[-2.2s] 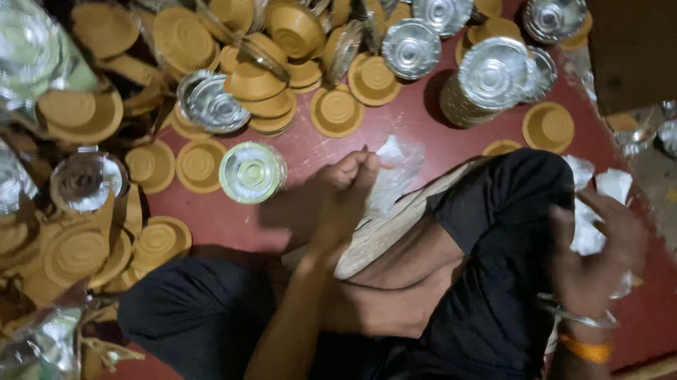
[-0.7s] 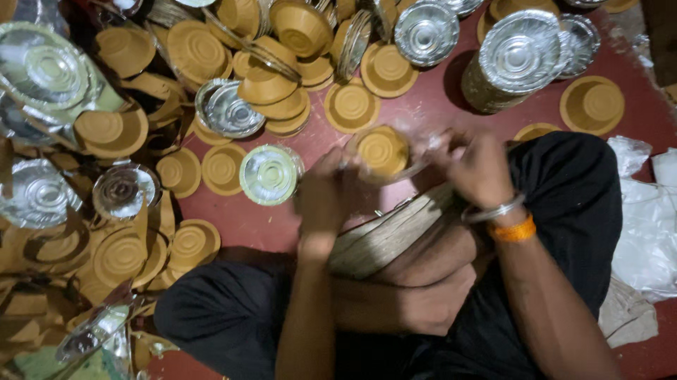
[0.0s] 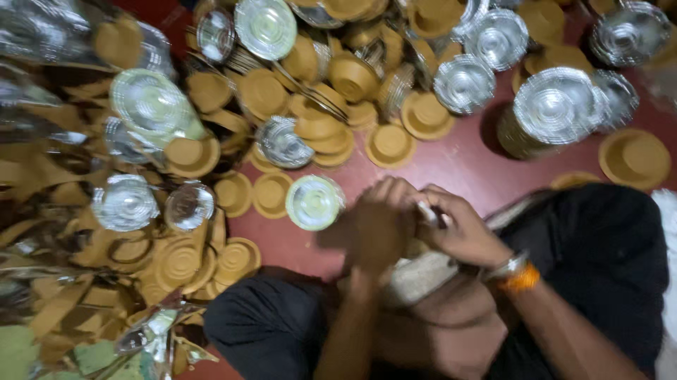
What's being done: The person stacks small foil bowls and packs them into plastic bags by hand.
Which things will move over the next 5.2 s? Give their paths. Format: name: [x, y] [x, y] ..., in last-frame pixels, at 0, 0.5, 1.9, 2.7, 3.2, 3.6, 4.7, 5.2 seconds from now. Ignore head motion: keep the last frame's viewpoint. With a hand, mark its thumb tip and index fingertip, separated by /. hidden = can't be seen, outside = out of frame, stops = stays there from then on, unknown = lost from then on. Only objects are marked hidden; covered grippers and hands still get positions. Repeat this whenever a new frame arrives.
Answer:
stack of small foil bowls: [314, 202] [314, 202] [351, 191] [404, 185] [387, 183] stops
stack of small foil bowls: [413, 227] [399, 177] hidden hidden hidden hidden hidden hidden
clear plastic bag: [421, 216] [391, 181] hidden hidden hidden hidden hidden hidden
left hand: [414, 208]/[415, 200] [379, 188]/[377, 190] [375, 182]/[368, 177] [412, 215]/[378, 163] [391, 208]/[348, 165] [382, 196]/[343, 160] [385, 195]/[341, 160] [388, 198]/[344, 162]
right hand: [419, 226]/[408, 204] [416, 220]/[404, 210] outside [445, 178]/[441, 159] [431, 200]/[430, 190] [435, 208]/[421, 187] [432, 201]/[425, 189] [425, 202]/[421, 193]

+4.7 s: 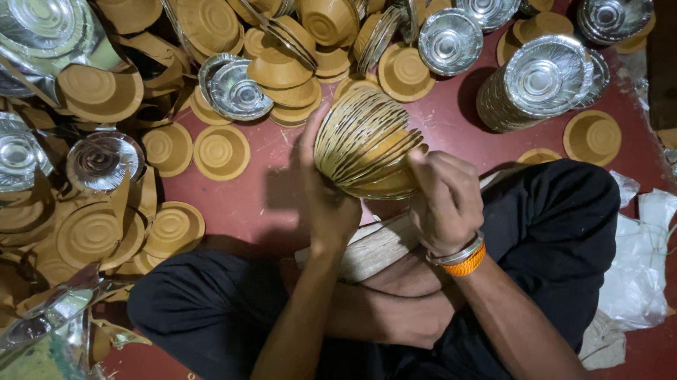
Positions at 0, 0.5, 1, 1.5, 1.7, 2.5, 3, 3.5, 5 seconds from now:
stack of small foil bowls: [367, 145] [367, 148] [372, 148] [368, 151] [359, 161] [281, 167] stops
stack of small foil bowls: hidden hidden hidden hidden [381, 188] [401, 191] stops
clear plastic bag: hidden hidden hidden hidden hidden outside [394, 172] [377, 148] [394, 163]
left hand: [367, 160]/[319, 111] [372, 164]/[324, 114] [372, 160]/[331, 115] [368, 159]/[327, 111] [360, 175]/[320, 113] [423, 171]/[422, 159] [375, 158]/[383, 156] [366, 161]/[376, 157] [372, 157]/[375, 179]
right hand: [421, 171]/[419, 157] [414, 172]/[416, 162] [417, 172]/[419, 147] [409, 169]/[408, 146] [405, 173]/[409, 156] outside [401, 162]/[404, 133] [386, 198]/[392, 178] [398, 167]/[402, 130]

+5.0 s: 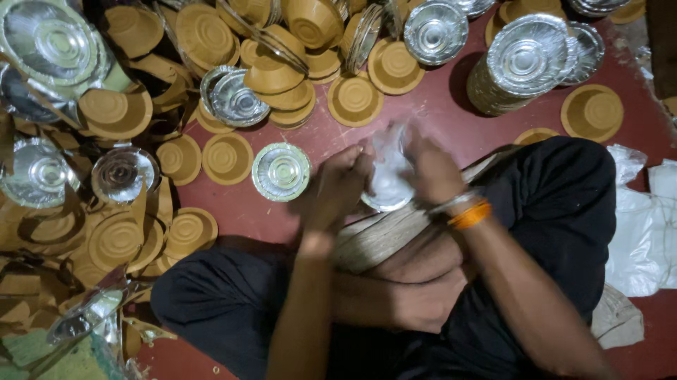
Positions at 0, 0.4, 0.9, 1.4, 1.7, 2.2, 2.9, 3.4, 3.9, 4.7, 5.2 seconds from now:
stack of small foil bowls: [281, 171] [281, 171] [281, 171] [281, 171] [281, 171] [281, 171] [281, 171] [313, 162] [334, 161] [361, 135] [355, 140]
stack of small foil bowls: [387, 188] [377, 188] [365, 150] [378, 189] [392, 187] [396, 178] [380, 177] hidden hidden hidden hidden
clear plastic bag: [388, 158] [374, 178] [378, 152] [382, 179] [388, 186] [396, 168] [378, 171] hidden hidden hidden hidden
left hand: [364, 154]/[370, 175] [321, 144]/[336, 131] [358, 145]/[354, 150] [386, 166]/[379, 158] [371, 149]/[365, 161] [387, 155]/[397, 163] [364, 149]/[360, 160] [334, 134]/[328, 132] [346, 146]/[329, 130] [341, 167]/[315, 98] [350, 153]/[308, 105]
right hand: [393, 162]/[395, 125] [417, 156]/[407, 131] [409, 164]/[403, 146] [391, 190]/[379, 176] [396, 165]/[390, 154] [402, 139]/[397, 132] [390, 152]/[386, 129] outside [415, 135]/[421, 102] [403, 150]/[400, 137] [386, 158]/[394, 156]

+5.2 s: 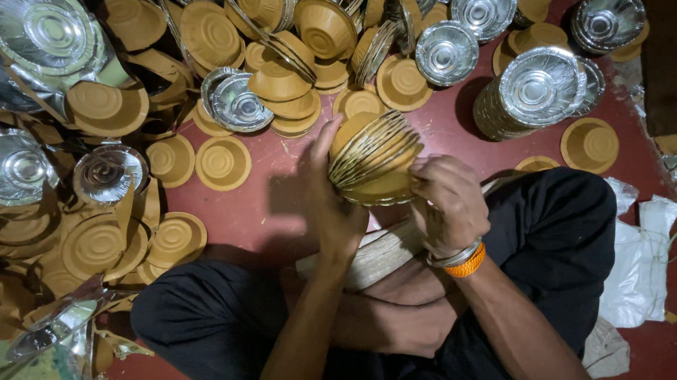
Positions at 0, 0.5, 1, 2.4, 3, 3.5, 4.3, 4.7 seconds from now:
stack of small foil bowls: [374, 159] [374, 158] [374, 162] [294, 179] stops
clear plastic bag: hidden hidden hidden hidden hidden [648, 274] [380, 202] [392, 196]
left hand: [371, 174]/[331, 121] [368, 171]/[331, 120] [364, 167]/[333, 124] [324, 162]/[312, 138] [456, 193]/[456, 167] [457, 200]/[454, 190] [385, 168]/[385, 163] [381, 143]/[377, 186]
right hand: [407, 181]/[421, 181] [424, 182]/[410, 153] [419, 180]/[409, 152] [410, 178]/[411, 166] outside outside/[676, 281] [395, 192]/[398, 179] [424, 164]/[416, 172]

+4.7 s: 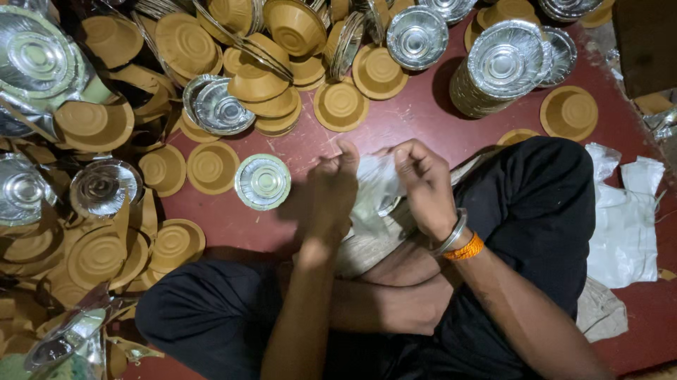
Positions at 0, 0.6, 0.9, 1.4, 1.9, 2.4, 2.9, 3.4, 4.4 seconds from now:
stack of small foil bowls: [387, 192] [387, 192] [387, 192] [387, 192] [371, 201] [361, 154] [372, 194] [372, 151] [401, 200]
clear plastic bag: [367, 190] [345, 186] [349, 191] [387, 152] [369, 186] [375, 158] [382, 182] [370, 156] [403, 198]
clear plastic bag: hidden [412, 367] [439, 340] stops
left hand: [351, 139]/[353, 181] [338, 146]/[344, 149] [347, 155]/[346, 160] [357, 166]/[364, 167] [316, 140]/[321, 143] [358, 152]/[356, 158] [379, 158]/[368, 163] [335, 146]/[329, 155] [397, 164]/[387, 164]
right hand: [395, 156]/[389, 165] [400, 331]/[386, 300] [358, 170]/[349, 155] [413, 128]/[404, 110] [401, 149]/[391, 144] [416, 152]/[415, 148] [381, 204]/[372, 192] [422, 177]/[406, 169] [400, 203]/[393, 167]

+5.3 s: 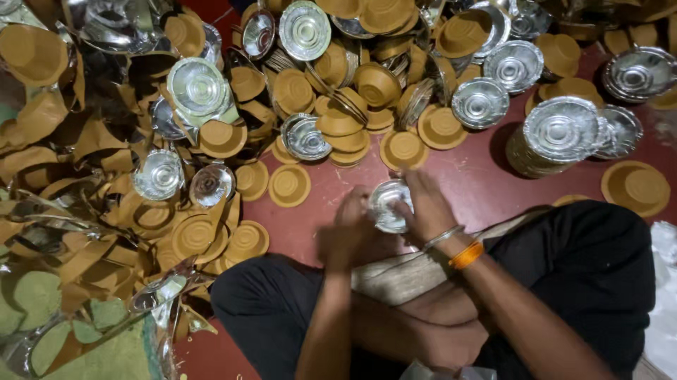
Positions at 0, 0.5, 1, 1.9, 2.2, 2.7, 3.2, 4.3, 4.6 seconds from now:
stack of small foil bowls: [390, 205] [417, 186] [443, 176] [499, 161] [501, 159] [425, 199] [386, 182] [379, 189] [379, 188]
silver foil bowls: [306, 137] [310, 163] hidden hidden hidden hidden hidden hidden hidden
brown-backed nested bowls: [349, 150] [349, 150] [390, 162] hidden hidden hidden hidden hidden hidden
brown-backed small bowl: [404, 149] [404, 149] [404, 149] [423, 150] [419, 186] hidden hidden hidden hidden
left hand: [356, 193]/[323, 189] [307, 179]/[286, 170] [388, 178]/[373, 151] [431, 164]/[404, 128] [422, 207]/[401, 172] [413, 199]/[405, 185] [407, 219]/[376, 170] [396, 209]/[367, 168] [393, 212]/[362, 170]
right hand: [395, 200]/[398, 169] [426, 178]/[430, 164] [441, 173]/[447, 152] [497, 162]/[505, 144] [495, 157]/[501, 140] [436, 186]/[445, 163] [439, 203]/[441, 201] [435, 213]/[432, 208] [441, 222]/[431, 199]

